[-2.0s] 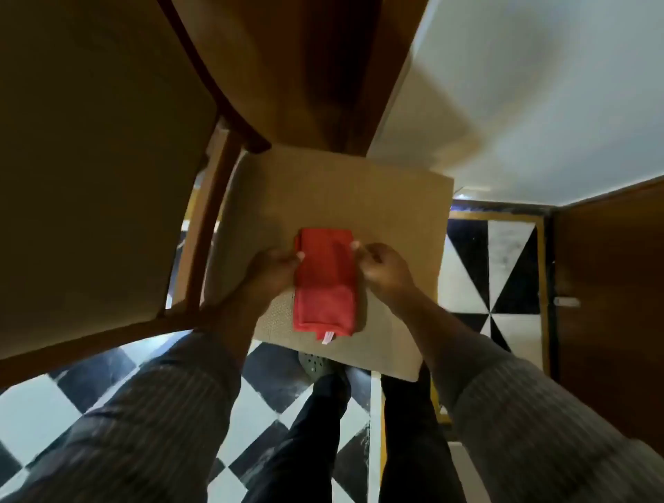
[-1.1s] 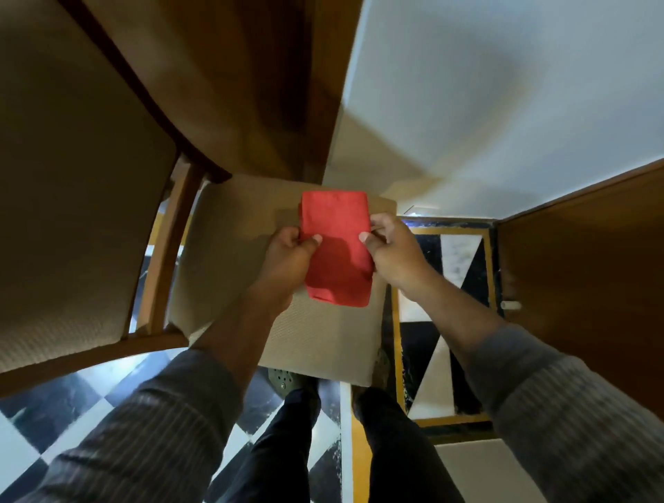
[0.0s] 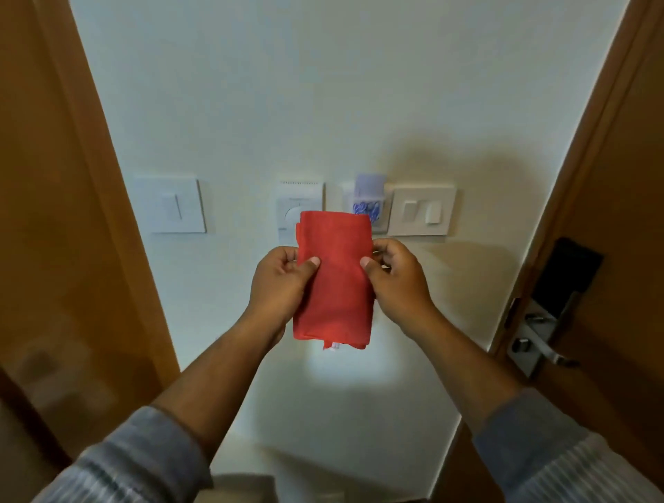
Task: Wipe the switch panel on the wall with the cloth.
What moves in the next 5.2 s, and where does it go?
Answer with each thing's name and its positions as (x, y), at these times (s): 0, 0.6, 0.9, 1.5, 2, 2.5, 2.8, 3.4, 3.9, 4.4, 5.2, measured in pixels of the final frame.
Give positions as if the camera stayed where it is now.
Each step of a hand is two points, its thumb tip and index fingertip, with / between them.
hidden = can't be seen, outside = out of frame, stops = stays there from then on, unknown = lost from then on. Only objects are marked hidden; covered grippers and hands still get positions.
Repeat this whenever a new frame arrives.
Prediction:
red folded cloth: (335, 278) (380, 222) (370, 222) (370, 219) (374, 218) (378, 215) (381, 224) (380, 217) (383, 219) (389, 221) (386, 228)
left hand: (315, 256)/(311, 262) (354, 212)/(353, 217) (356, 209)/(340, 226) (329, 117)/(297, 55) (323, 111)/(278, 47) (323, 109)/(278, 46) (323, 107)/(278, 44) (326, 110)/(277, 45) (326, 114)/(278, 48) stops
right hand: (364, 254)/(363, 244) (396, 208)/(392, 193) (387, 216)/(384, 200) (345, 224)/(344, 188) (339, 227)/(341, 192) (344, 227)/(347, 190) (348, 244)/(342, 211) (348, 227)/(341, 198) (355, 221)/(353, 193) (359, 229)/(355, 201) (358, 240)/(344, 220)

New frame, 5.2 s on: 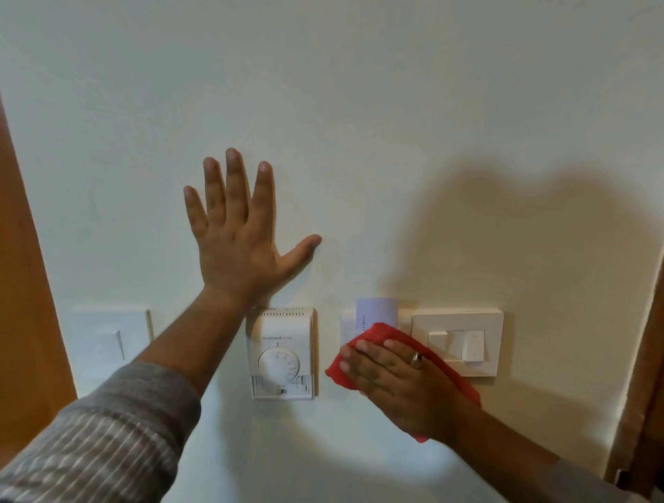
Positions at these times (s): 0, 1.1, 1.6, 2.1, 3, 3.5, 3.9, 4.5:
red folded cloth: (403, 378) (407, 381) (398, 378) (396, 371) (391, 385) (391, 382) (378, 385) (382, 384)
left hand: (313, 230)/(256, 159) (314, 229)/(257, 160) (315, 230)/(256, 159) (313, 230)/(257, 162) (313, 230)/(255, 161) (314, 233)/(257, 164) (311, 230)/(236, 164) (310, 231)/(238, 163)
right hand: (365, 384)/(343, 359) (374, 377)/(364, 343) (364, 376)/(345, 351) (358, 361)/(376, 318) (357, 379)/(345, 345) (357, 377)/(347, 343) (345, 382)/(338, 345) (392, 347)/(419, 320)

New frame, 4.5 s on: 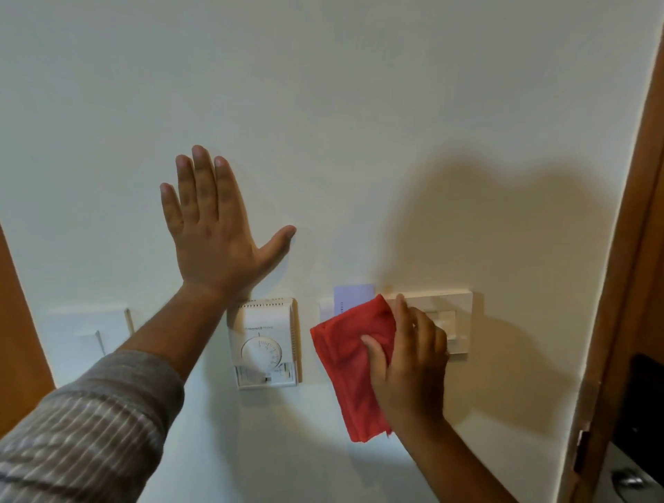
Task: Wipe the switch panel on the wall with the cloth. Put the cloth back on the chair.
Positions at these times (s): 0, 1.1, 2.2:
red folded cloth: (363, 366) outside outside
left hand: (287, 222)/(211, 158) outside outside
right hand: (372, 331)/(396, 304) outside outside

